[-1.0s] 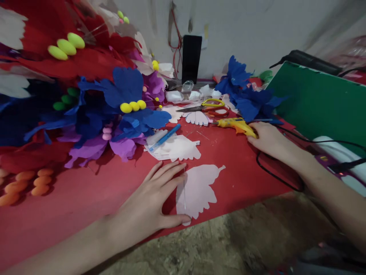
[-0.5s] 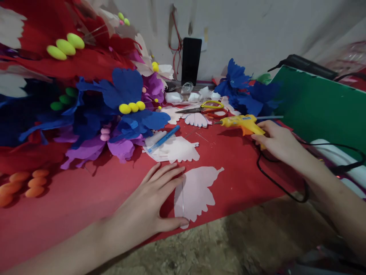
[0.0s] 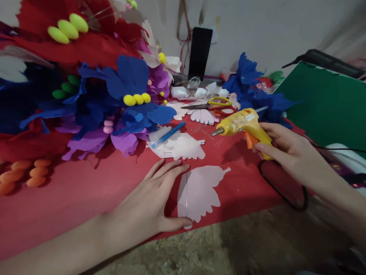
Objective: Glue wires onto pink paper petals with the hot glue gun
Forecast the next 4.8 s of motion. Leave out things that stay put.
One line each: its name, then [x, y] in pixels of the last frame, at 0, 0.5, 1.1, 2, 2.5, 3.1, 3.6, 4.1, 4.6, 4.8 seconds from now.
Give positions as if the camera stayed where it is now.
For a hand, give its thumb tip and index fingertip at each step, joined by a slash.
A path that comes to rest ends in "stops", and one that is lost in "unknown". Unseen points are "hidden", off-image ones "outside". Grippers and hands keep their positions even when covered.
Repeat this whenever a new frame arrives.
yellow hot glue gun: [245, 124] [227, 158] [224, 166] [226, 168] [227, 164] [229, 155] [231, 147] [237, 147] [229, 160] [227, 160]
left hand: [190, 225]/[189, 169] [190, 228]/[188, 175] [192, 232]/[188, 174] [192, 230]/[192, 173] [191, 232]/[188, 172] [191, 225]/[189, 174] stops
right hand: [254, 145]/[250, 130] [223, 177]/[230, 155] [226, 177]/[226, 167] [227, 178]/[240, 181] [232, 172]/[249, 178] [229, 165]/[236, 162] [230, 160]/[233, 151] [226, 172]/[240, 150] [218, 179]/[236, 163] [219, 179]/[235, 160]

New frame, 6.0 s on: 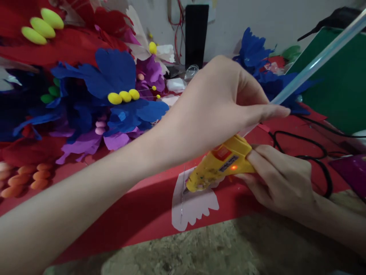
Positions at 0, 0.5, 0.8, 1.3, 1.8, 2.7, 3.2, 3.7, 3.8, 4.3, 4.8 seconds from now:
yellow hot glue gun: [223, 162] [228, 162] [228, 163] [227, 158] [223, 157] [221, 167] [225, 159] [228, 150] [230, 147] [232, 141] [220, 163]
right hand: [237, 172]/[237, 156] [241, 170]/[242, 156] [242, 170]/[241, 157] [237, 169]/[239, 152] [216, 182]/[231, 154] [225, 179]/[223, 163] [224, 176]/[234, 165] [225, 166]/[235, 153] [227, 163]/[236, 152] [222, 168]/[240, 148] [212, 187]/[235, 173]

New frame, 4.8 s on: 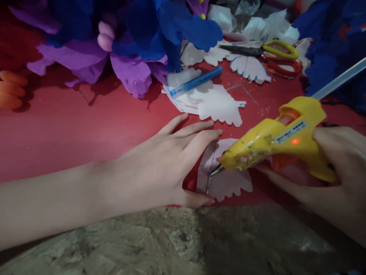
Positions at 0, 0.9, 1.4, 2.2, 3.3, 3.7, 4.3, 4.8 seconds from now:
yellow hot glue gun: [279, 138] [288, 124] [283, 122] [274, 126] [324, 88] [315, 95] [320, 100] [320, 100]
pink paper petal: [214, 102] [214, 102] [214, 102] [214, 102] [214, 102] [233, 97] hidden hidden
left hand: [209, 203]/[219, 137] [210, 203]/[222, 140] [212, 203]/[219, 139] [209, 200]/[221, 137] [216, 116]/[224, 117] [223, 103]/[211, 118] unknown
right hand: [260, 164]/[292, 155] [260, 154]/[290, 138] [260, 150]/[286, 136] [267, 151]/[291, 120] [307, 103]/[320, 104] [304, 102]/[322, 103] unknown

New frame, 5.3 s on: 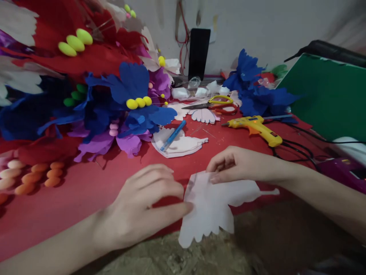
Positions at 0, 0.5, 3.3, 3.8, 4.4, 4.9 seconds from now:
pink paper petal: [214, 202] [212, 205] [209, 200] [209, 196] [210, 195] [202, 192]
left hand: [186, 198]/[186, 202] [175, 203]/[189, 208] unknown
right hand: [208, 186]/[205, 187] [203, 176]/[211, 180] [206, 171]/[213, 175] [205, 171]/[212, 174] [205, 171]/[210, 173] [204, 169]/[208, 172]

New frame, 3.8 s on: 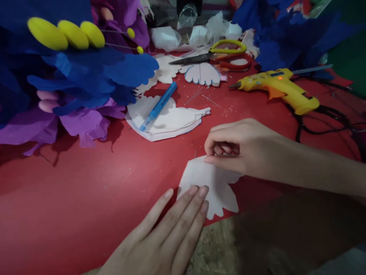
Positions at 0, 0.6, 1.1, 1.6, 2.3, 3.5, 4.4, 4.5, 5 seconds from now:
pink paper petal: [210, 185] [214, 186] [207, 187] [208, 190] [208, 204] [232, 173] [206, 182] stops
left hand: [188, 240]/[207, 210] [235, 264]/[205, 168] [180, 156]/[181, 115] [205, 168]/[207, 172] [207, 172]/[204, 190] [204, 168]/[178, 200] [184, 161]/[146, 184] [177, 151]/[143, 178] [164, 148]/[153, 175]
right hand: [206, 157]/[216, 160] [206, 157]/[213, 158] [205, 155]/[210, 158] [206, 151]/[206, 151] [200, 168]/[200, 163] [218, 139]/[219, 138] [196, 38]/[202, 38] [191, 41]/[197, 40] [187, 41]/[191, 42]

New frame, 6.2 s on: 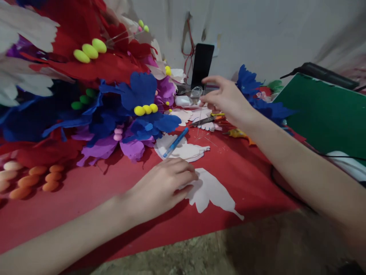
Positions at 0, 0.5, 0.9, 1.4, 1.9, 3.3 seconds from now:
thin metal wire: [202, 109] [196, 197] [196, 197] [197, 194] [198, 194] [199, 190]
left hand: [191, 185]/[197, 186] [181, 201]/[193, 211] [182, 204]/[195, 213] [183, 208]/[196, 213] [183, 206]/[196, 213] [201, 179]/[204, 188]
right hand: [198, 97]/[197, 92] [204, 176]/[201, 174] [204, 177]/[203, 179] [208, 174]/[206, 176] [208, 172]/[207, 178] [215, 178]/[207, 181]

